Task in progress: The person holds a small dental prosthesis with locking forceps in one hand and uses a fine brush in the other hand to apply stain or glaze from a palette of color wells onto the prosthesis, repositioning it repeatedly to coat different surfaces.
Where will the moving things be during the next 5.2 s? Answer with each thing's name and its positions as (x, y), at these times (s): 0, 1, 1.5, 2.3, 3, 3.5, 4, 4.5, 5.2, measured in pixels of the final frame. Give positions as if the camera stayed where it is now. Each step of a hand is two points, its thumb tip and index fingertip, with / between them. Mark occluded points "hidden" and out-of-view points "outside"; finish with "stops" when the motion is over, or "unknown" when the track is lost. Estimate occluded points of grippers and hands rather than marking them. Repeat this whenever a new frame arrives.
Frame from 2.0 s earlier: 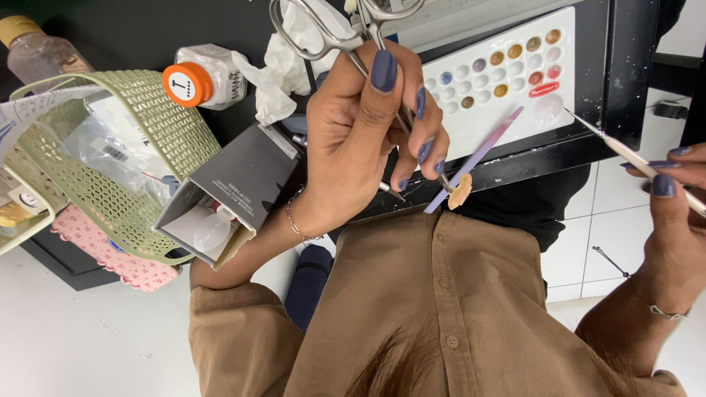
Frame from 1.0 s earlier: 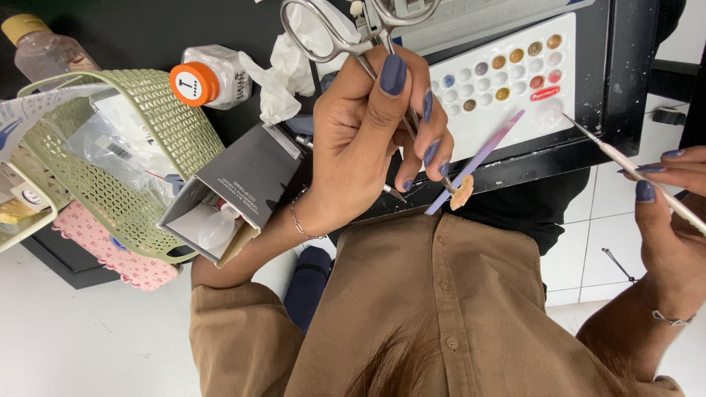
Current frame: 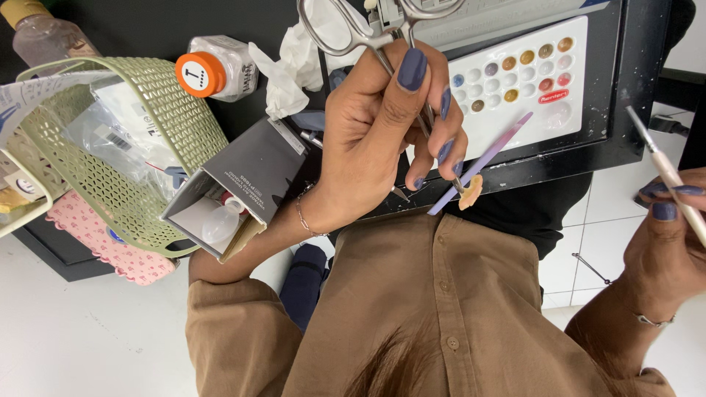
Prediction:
metal locking forceps: (409, 84) (381, 91) (383, 91) (384, 90) (386, 91) (388, 92) (389, 91) (388, 95) (387, 98)
small dental prosthesis: (471, 192) (458, 192) (459, 191) (459, 189) (463, 194) (464, 194) (465, 195) (460, 202) (459, 208)
fine white-handled brush: (671, 176) (581, 279) (581, 280) (577, 282) (581, 282) (581, 278) (606, 265) (608, 271) (585, 293)
left hand: (402, 72)/(431, 113) (346, 57)/(387, 97) (353, 59)/(392, 100) (355, 59)/(393, 99) (351, 60)/(391, 102) (352, 61)/(394, 102) (366, 69)/(399, 110) (380, 66)/(406, 103) (369, 71)/(401, 112)
right hand: (652, 207)/(655, 196) (584, 293)/(581, 273) (586, 291)/(585, 274) (585, 294)/(585, 278) (586, 291)/(587, 273) (602, 286)/(588, 269) (601, 283)/(601, 263) (557, 289)/(575, 278) (563, 302)/(569, 292)

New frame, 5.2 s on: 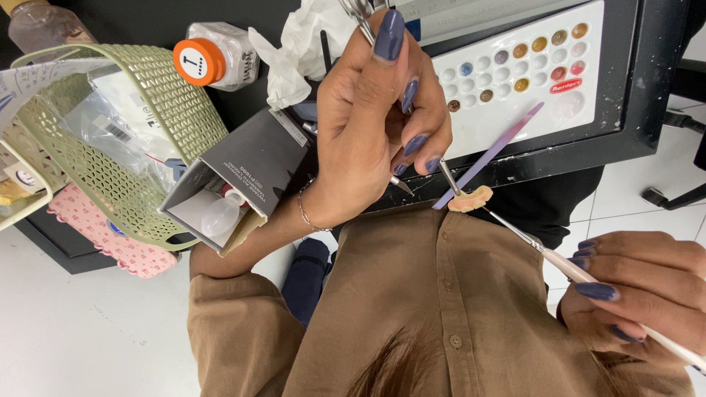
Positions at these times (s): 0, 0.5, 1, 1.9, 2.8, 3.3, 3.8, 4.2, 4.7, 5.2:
fine white-handled brush: (596, 289) (593, 288) (596, 293) (601, 287) (600, 286) (599, 281) (600, 276) (604, 272) (607, 269) (609, 267)
right hand: (573, 299)/(579, 288) (583, 276)/(594, 281) (572, 293)/(578, 288) (618, 286)/(612, 282) (595, 296)/(594, 285) (594, 294)/(591, 278) (604, 280)/(595, 266) (626, 284)/(623, 271) (633, 282)/(614, 265) (624, 278)/(620, 262)

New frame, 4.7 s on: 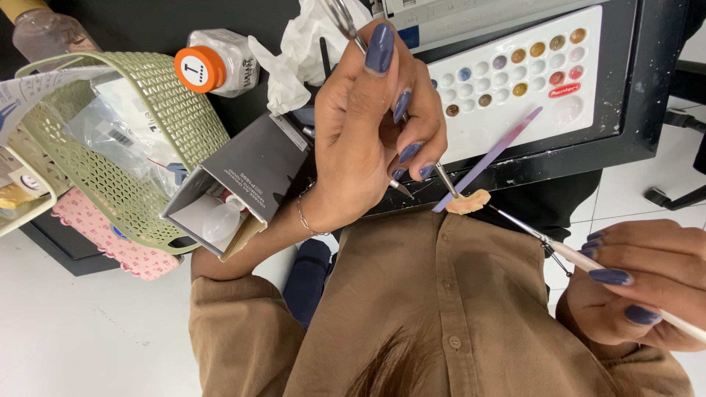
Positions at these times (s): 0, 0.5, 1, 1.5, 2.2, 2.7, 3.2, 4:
metal locking forceps: (389, 93) (386, 91) (383, 93) (384, 95) (384, 94) (383, 94) (403, 100) (410, 98)
small dental prosthesis: (469, 203) (467, 197) (466, 197) (468, 199) (466, 200) (463, 197) (469, 199) (479, 180)
fine white-handled brush: (604, 275) (606, 273) (613, 268) (623, 252) (601, 271) (600, 265) (574, 310) (588, 301)
left hand: (369, 56)/(397, 104) (357, 56)/(392, 106) (349, 61)/(388, 102) (346, 59)/(389, 99) (345, 57)/(384, 98) (352, 62)/(390, 102) (404, 71)/(442, 107) (419, 86)/(429, 16)
right hand: (630, 287)/(611, 270) (621, 284)/(617, 268) (654, 299)/(629, 273) (656, 284)/(633, 251) (624, 282)/(604, 265) (632, 293)/(609, 273) (594, 350)/(583, 305) (594, 340)/(582, 298)

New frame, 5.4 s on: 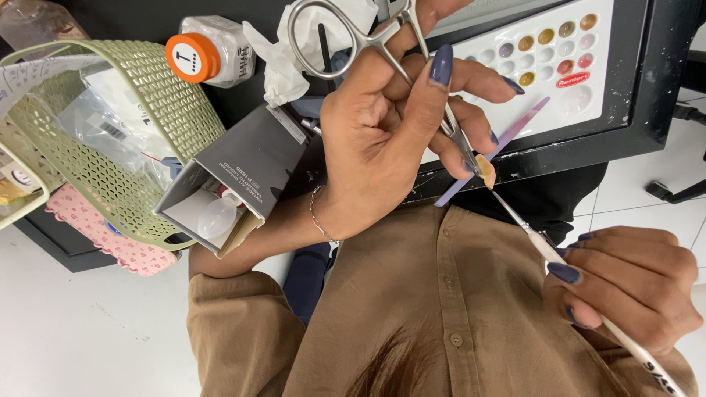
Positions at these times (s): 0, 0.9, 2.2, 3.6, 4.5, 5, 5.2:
metal locking forceps: (419, 88) (388, 70) (382, 105) (377, 118) stops
small dental prosthesis: (485, 171) (498, 127) (475, 168) (461, 157) (460, 158) (458, 163) (459, 167)
fine white-handled brush: (580, 289) (619, 284) (633, 229) (628, 215) (618, 206) (627, 194) (633, 192)
left hand: (429, 71)/(455, 34) (413, 59)/(412, 7) (375, 67)/(451, 69) (339, 109)/(473, 131) (335, 135)/(448, 146) (333, 140)/(456, 153) (338, 131)/(460, 146)
right hand: (550, 292)/(563, 271) (640, 338)/(621, 297) (701, 267)/(654, 235) (656, 237)/(644, 219) (644, 230)/(636, 210) (655, 235)/(642, 205) (662, 233)/(649, 207)

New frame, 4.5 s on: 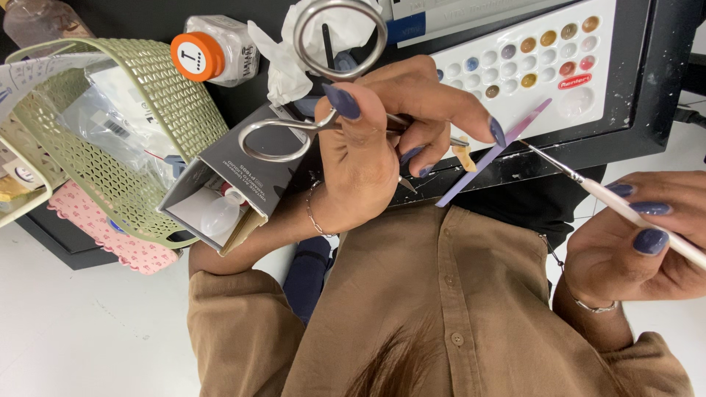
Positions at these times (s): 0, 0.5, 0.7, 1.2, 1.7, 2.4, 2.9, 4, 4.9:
metal locking forceps: (381, 117) (378, 119) (381, 120) (379, 118) (379, 118) (390, 103) (390, 101) (391, 103) (395, 99)
small dental prosthesis: (463, 156) (462, 160) (462, 164) (460, 165) (466, 168) (471, 198) (458, 201) (451, 202) (487, 206)
fine white-handled brush: (620, 206) (629, 194) (635, 192) (639, 189) (647, 202) (655, 203) (622, 268) (581, 281) (635, 256)
left hand: (340, 131)/(451, 144) (338, 136)/(459, 151) (343, 127)/(463, 144) (337, 120)/(479, 147) (328, 92)/(467, 134) (353, 63)/outside (353, 26)/outside (368, 26)/outside (427, 60)/(449, 58)
right hand: (645, 230)/(638, 210) (656, 235)/(644, 206) (663, 233)/(651, 207) (658, 218)/(651, 194) (670, 241)/(658, 194) (670, 244)/(655, 195) (675, 325)/(622, 279) (564, 299)/(567, 269) (671, 291)/(656, 260)

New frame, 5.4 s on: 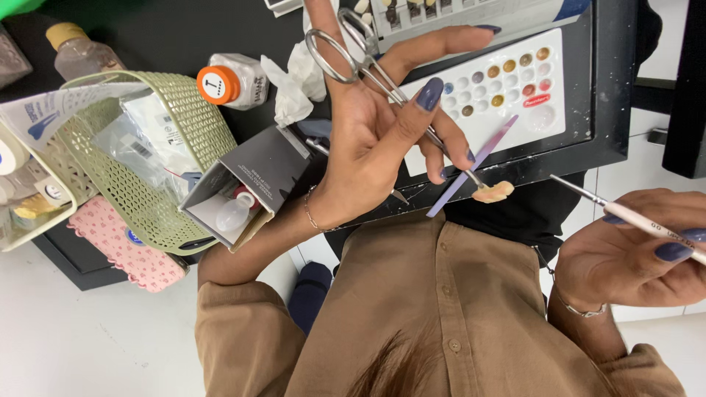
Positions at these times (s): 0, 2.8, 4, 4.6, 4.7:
metal locking forceps: (403, 108) (381, 89) (272, 109) (257, 105) (253, 107)
small dental prosthesis: (493, 193) (451, 164) (411, 194) (410, 184) (408, 183)
fine white-handled brush: (638, 221) (617, 213) hidden hidden hidden
left hand: (417, 88)/outside (385, 98)/(267, 1) (262, 114)/(120, 6) (254, 111)/(102, 21) (253, 107)/(106, 18)
right hand: (685, 244)/(637, 221) (689, 268)/(650, 244) (366, 132)/(362, 121) (368, 127)/(365, 116) (371, 130)/(366, 117)

